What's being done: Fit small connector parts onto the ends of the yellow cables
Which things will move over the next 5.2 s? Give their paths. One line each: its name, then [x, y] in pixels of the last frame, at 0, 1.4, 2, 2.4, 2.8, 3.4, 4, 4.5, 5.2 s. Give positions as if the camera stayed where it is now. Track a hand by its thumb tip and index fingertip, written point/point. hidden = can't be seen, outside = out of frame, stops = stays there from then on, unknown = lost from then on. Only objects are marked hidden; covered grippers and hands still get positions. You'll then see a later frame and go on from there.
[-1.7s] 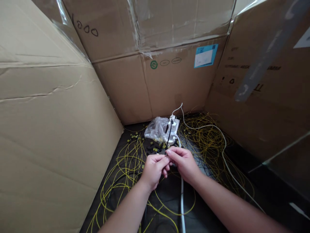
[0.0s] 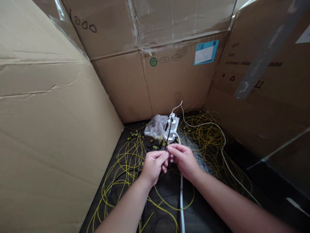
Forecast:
left hand: [169, 152]/[169, 163] [171, 155]/[173, 165] [182, 182]/[186, 187] [182, 189]/[185, 192] [182, 193]/[185, 196] [182, 192]/[184, 196] [172, 171]/[175, 176] [163, 156]/[166, 159] [163, 155]/[166, 158]
right hand: [169, 148]/[167, 151] [172, 145]/[168, 147] [175, 143]/[171, 146] [172, 143]/[171, 146] [173, 145]/[172, 147] [171, 152]/[174, 154] [175, 149]/[176, 150] [175, 145]/[170, 141] [178, 146]/[175, 140]

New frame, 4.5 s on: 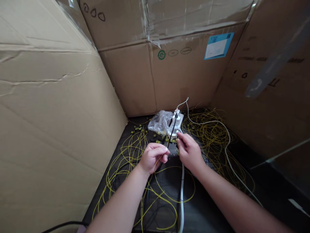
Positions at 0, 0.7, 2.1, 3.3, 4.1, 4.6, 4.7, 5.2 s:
small black connector part: [177, 136] [181, 139] [170, 144] [169, 144] [169, 144] [172, 144] [172, 144] [171, 141]
right hand: [178, 140]/[174, 136] [182, 141]/[179, 136] [172, 143]/[169, 145] [172, 144]/[169, 149] [171, 145]/[168, 147] [175, 144]/[171, 138] stops

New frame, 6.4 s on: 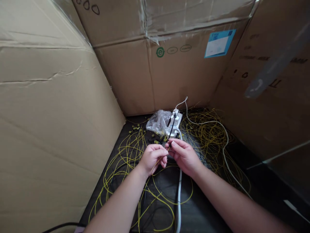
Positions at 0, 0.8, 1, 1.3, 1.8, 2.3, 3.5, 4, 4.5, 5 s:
small black connector part: [170, 144] [169, 145] [170, 145] [169, 146] [170, 145] [169, 147] [169, 147] [168, 150] stops
right hand: [173, 144]/[170, 140] [173, 145]/[169, 141] [173, 145]/[169, 141] [173, 145]/[169, 141] [173, 144]/[170, 141] [172, 146]/[169, 141] [172, 145]/[169, 142] [170, 147]/[166, 150] [169, 148]/[166, 151] [167, 148]/[166, 152]

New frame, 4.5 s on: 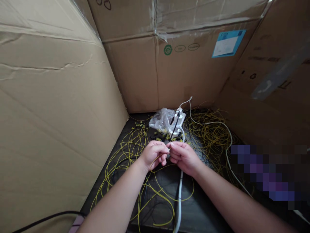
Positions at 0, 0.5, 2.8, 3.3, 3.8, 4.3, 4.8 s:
thin yellow cable: [177, 201] [177, 200] [202, 219] [200, 218] [194, 216] [193, 216] [196, 216]
left hand: [168, 151]/[167, 153] [169, 151]/[168, 154] [262, 166]/[255, 165] [258, 160]/[255, 159] [258, 156]/[256, 158] [255, 153]/[252, 155] [252, 149]/[251, 153]

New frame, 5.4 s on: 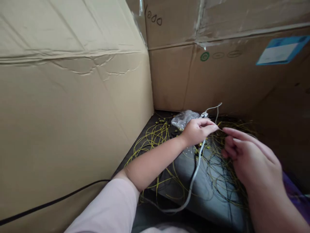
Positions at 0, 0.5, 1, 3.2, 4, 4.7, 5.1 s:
thin yellow cable: [186, 191] [195, 198] [193, 191] [192, 196] [193, 193] [190, 190] [191, 191]
left hand: [219, 127]/[220, 131] [196, 139]/[196, 141] [193, 141]/[194, 145] [188, 139]/[188, 141] [188, 139]/[188, 140] [190, 141]/[191, 144] [193, 145]/[193, 149]
right hand: [233, 141]/[225, 131] [204, 137]/[210, 130] [206, 136]/[204, 136] [218, 134]/[215, 126] [200, 143]/[201, 141] [203, 142]/[202, 140] [200, 143]/[200, 139]

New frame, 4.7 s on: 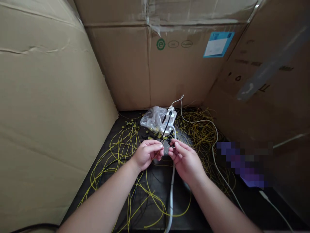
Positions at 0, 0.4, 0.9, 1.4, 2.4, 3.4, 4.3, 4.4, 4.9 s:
small black connector part: [173, 146] [169, 145] [168, 146] [168, 146] [166, 148] [167, 146] stops
right hand: [175, 143]/[173, 140] [172, 145]/[171, 139] [172, 145]/[169, 140] [171, 146]/[169, 139] [168, 149]/[166, 142] [169, 148]/[167, 141] [168, 148]/[166, 142] [169, 148]/[167, 142] [170, 146]/[169, 141]

